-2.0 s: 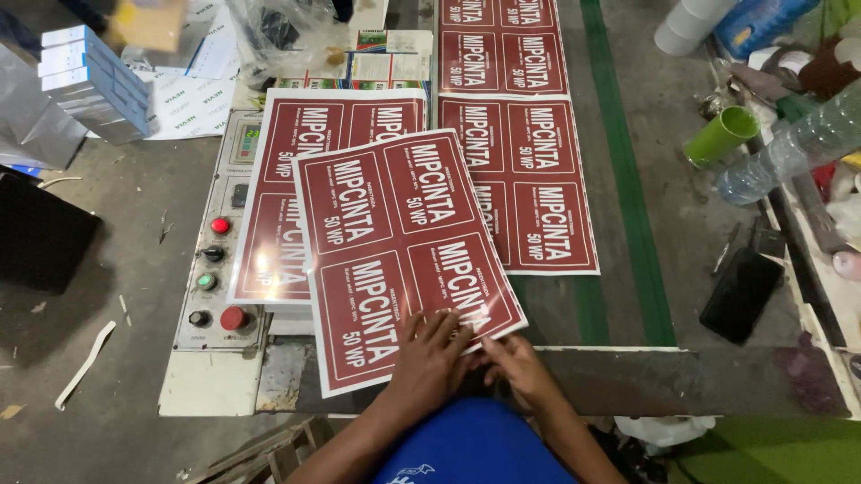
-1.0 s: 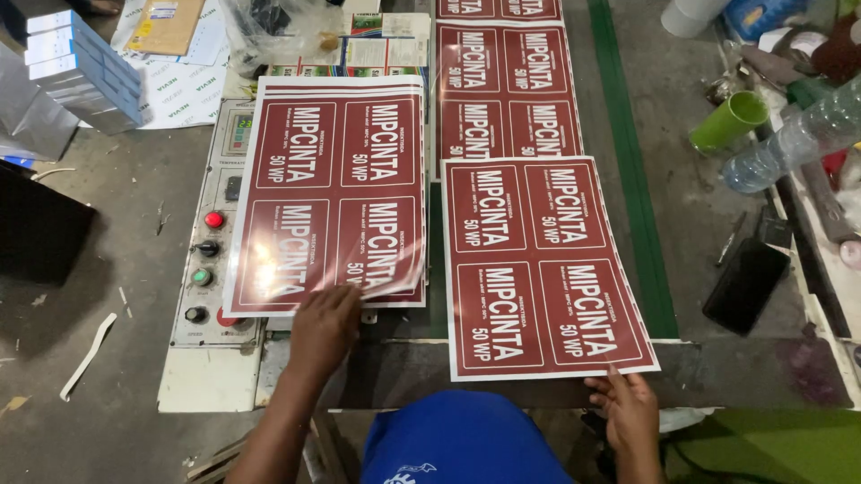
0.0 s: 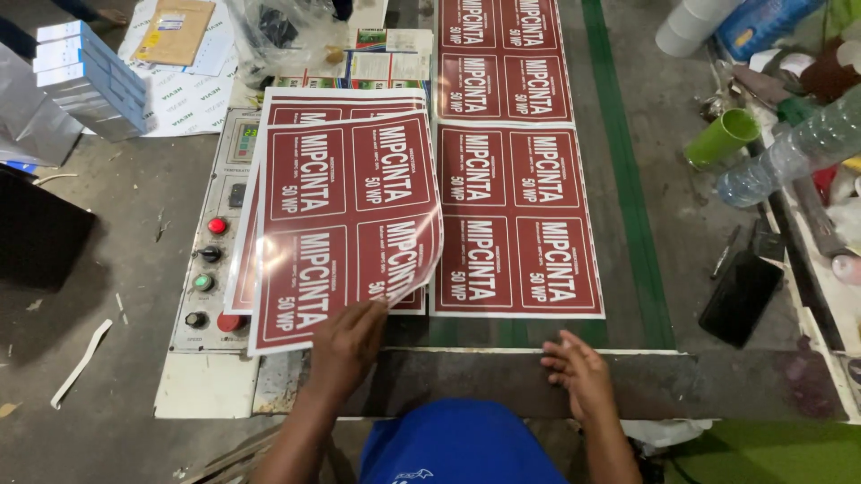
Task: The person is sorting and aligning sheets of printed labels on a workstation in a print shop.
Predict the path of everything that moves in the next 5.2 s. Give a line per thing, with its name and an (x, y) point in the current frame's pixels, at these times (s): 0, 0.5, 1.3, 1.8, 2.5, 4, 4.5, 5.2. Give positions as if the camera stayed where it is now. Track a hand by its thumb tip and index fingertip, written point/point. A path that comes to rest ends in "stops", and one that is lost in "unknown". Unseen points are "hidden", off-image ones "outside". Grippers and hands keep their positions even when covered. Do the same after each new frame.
red MIPCINTA label sheet: (351, 223) (399, 248) (533, 256) (519, 264) (507, 85) stops
red MIPCINTA label sheet: hidden (324, 138) (340, 206) (342, 211) (359, 227) (530, 267) (516, 243) (483, 174)
red MIPCINTA label sheet: hidden hidden hidden hidden hidden (355, 200) (351, 216) (252, 314)
left hand: (384, 315)/(385, 304) (475, 360)/(467, 327) (368, 323)/(367, 303) (355, 304)/(354, 291) (409, 328)/(410, 308) (358, 297)/(353, 286) (364, 307)/(359, 297) (422, 344)/(422, 328)
right hand: (569, 343)/(568, 330) (491, 341)/(486, 339) (605, 367)/(599, 363) (588, 371)/(582, 366) (541, 346)/(536, 333) (605, 377)/(598, 375) (579, 338)/(574, 335) (453, 352)/(448, 332)

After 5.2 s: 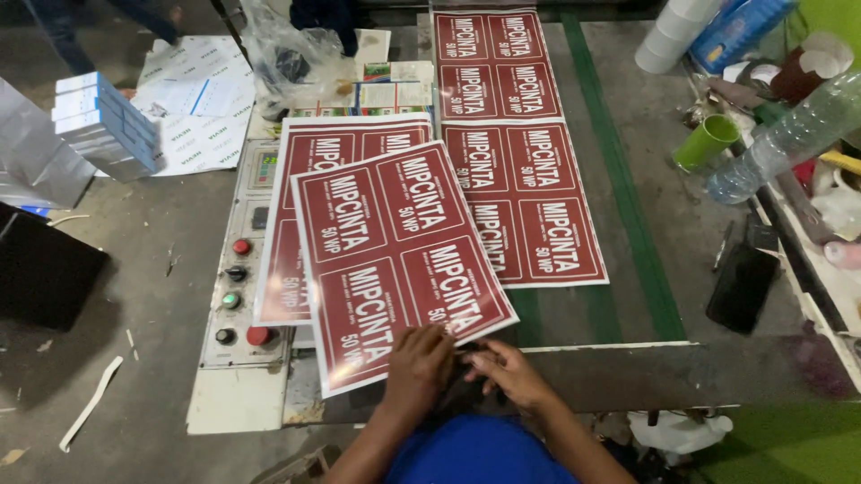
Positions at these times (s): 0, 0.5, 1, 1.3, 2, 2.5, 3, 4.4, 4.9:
red MIPCINTA label sheet: (394, 250) (359, 285) (502, 282) (538, 282) (531, 243) (520, 189) stops
red MIPCINTA label sheet: (323, 153) (323, 153) (339, 220) (345, 228) (362, 240) (393, 261) (441, 254) (544, 225) (549, 85)
red MIPCINTA label sheet: hidden hidden hidden hidden hidden (335, 148) (335, 148) (365, 208) (373, 215)
left hand: (449, 349)/(448, 333) (392, 324)/(391, 311) (393, 324)/(383, 285) (373, 314)/(374, 301) (378, 317)/(375, 304) (448, 345)/(453, 324) (299, 310)/(297, 306) (397, 329)/(385, 293) (395, 313)/(393, 300)
right hand: (477, 360)/(469, 342) (528, 351)/(523, 344) (605, 370)/(599, 361) (619, 375)/(614, 365) (575, 315)/(572, 311) (491, 346)/(482, 332) (554, 328)/(548, 317) (599, 321)/(597, 315) (542, 335)/(538, 324)

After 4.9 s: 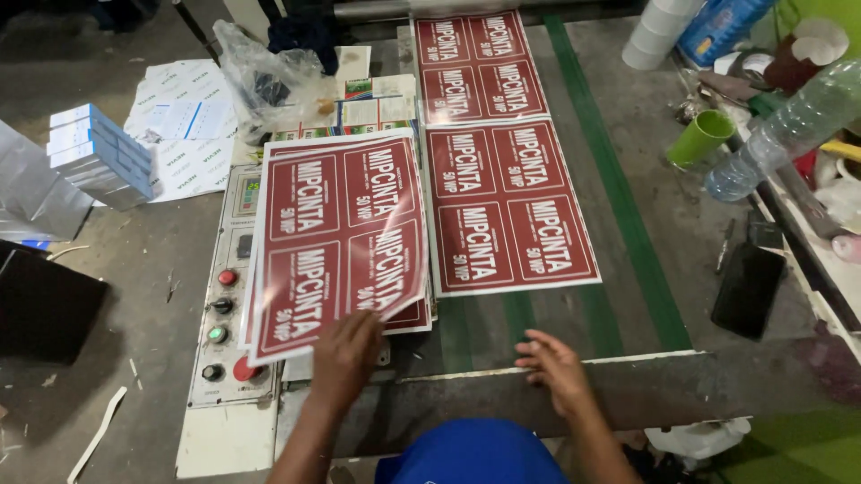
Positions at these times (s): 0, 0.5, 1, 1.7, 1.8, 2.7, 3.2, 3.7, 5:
red MIPCINTA label sheet: (343, 238) (395, 271) (521, 264) (512, 242) (510, 231) (467, 150) stops
red MIPCINTA label sheet: hidden (298, 184) (340, 225) (344, 229) (342, 229) (425, 267) (521, 269) (518, 266) (510, 123)
red MIPCINTA label sheet: hidden hidden hidden hidden hidden (302, 220) (341, 229) (342, 234) (496, 266)
left hand: (382, 331)/(379, 318) (473, 370)/(467, 349) (389, 337)/(381, 312) (380, 324)/(378, 316) (379, 323)/(375, 314) (449, 342)/(443, 327) (396, 338)/(387, 315) (381, 325)/(378, 314) (411, 338)/(416, 328)
right hand: (537, 342)/(532, 331) (495, 345)/(492, 345) (606, 365)/(600, 360) (585, 326)/(581, 323) (582, 312)/(576, 311) (534, 350)/(526, 346) (616, 372)/(611, 367) (600, 359)/(597, 353) (556, 362)/(549, 355)

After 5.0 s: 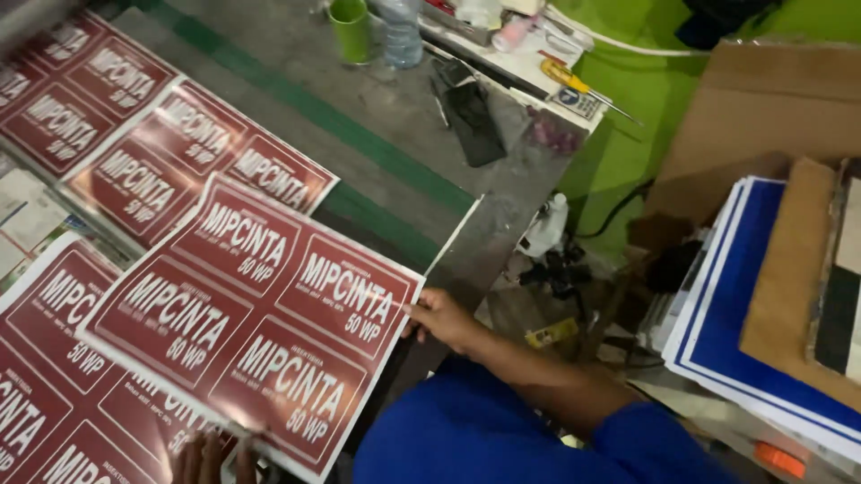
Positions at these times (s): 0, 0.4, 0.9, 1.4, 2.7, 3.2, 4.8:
red MIPCINTA label sheet: (256, 309) (338, 265) (291, 281) (235, 254) outside outside hidden
red MIPCINTA label sheet: (74, 403) (97, 370) (56, 433) (51, 463) (294, 282) (263, 283) outside
left hand: (270, 419)/(266, 407) (229, 439)/(219, 430) (214, 460)/(203, 459) (224, 466)/(214, 462) (254, 447)/(229, 438) (214, 454)/(201, 451) (219, 463)/(206, 454)
right hand: (405, 307)/(397, 306) (466, 285)/(460, 284) (449, 269)/(444, 269) (389, 244)/(384, 245) (452, 269)/(447, 267) (420, 264)/(415, 260) unknown

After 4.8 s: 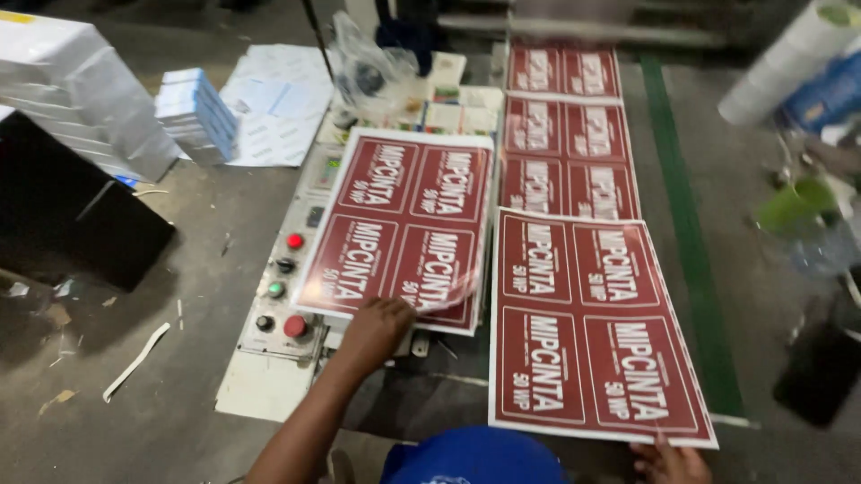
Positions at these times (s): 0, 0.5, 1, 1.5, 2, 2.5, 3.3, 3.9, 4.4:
red MIPCINTA label sheet: hidden (599, 288) (609, 76) stops
red MIPCINTA label sheet: (402, 222) (422, 221) (430, 238) (485, 269) (594, 287) (615, 306) (592, 91) stops
red MIPCINTA label sheet: hidden hidden hidden (381, 176) (412, 221) (423, 221) (434, 240) (505, 276) (602, 302)
red MIPCINTA label sheet: hidden hidden hidden hidden hidden hidden hidden (377, 213) (409, 227)
left hand: (409, 325)/(409, 313) (420, 315)/(417, 305) (439, 342)/(441, 331) (512, 385)/(510, 365) (422, 338)/(418, 313) (419, 315)/(418, 303) (444, 345)/(443, 336) (470, 347)/(471, 334) (413, 341)/(418, 317)

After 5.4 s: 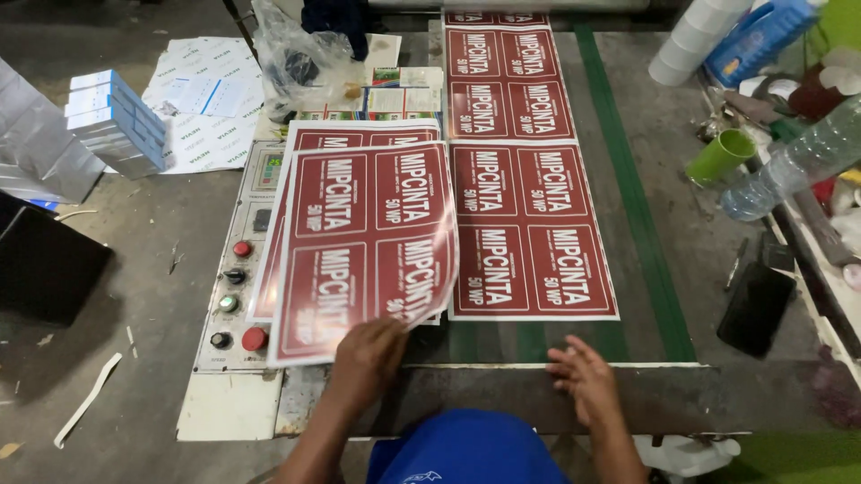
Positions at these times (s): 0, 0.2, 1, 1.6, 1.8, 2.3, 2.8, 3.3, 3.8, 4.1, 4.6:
red MIPCINTA label sheet: (371, 237) (400, 254) (528, 267) (545, 284) (538, 258) (500, 118) stops
red MIPCINTA label sheet: hidden (324, 150) (360, 216) (369, 222) (373, 231) (387, 240) (437, 264) (523, 267) (531, 275) (524, 248) (522, 205)
red MIPCINTA label sheet: hidden hidden hidden hidden hidden (335, 140) (335, 140) (353, 211) (354, 215) (361, 223) (398, 251)
left hand: (401, 334)/(400, 325) (462, 351)/(459, 340) (393, 337)/(380, 304) (390, 310)/(386, 302) (394, 317)/(391, 308) (437, 341)/(436, 328) (444, 344)/(439, 326) (385, 320)/(380, 299) (381, 309)/(377, 302) (388, 315)/(385, 310) (457, 350)/(454, 334)
right hand: (570, 348)/(568, 337) (511, 357)/(502, 346) (606, 365)/(603, 360) (617, 387)/(615, 383) (596, 349)/(596, 344) (548, 350)/(542, 339) (535, 350)/(530, 342) (612, 367)/(607, 358) (614, 378)/(610, 372) (595, 340)/(590, 338) (520, 355)/(514, 341)

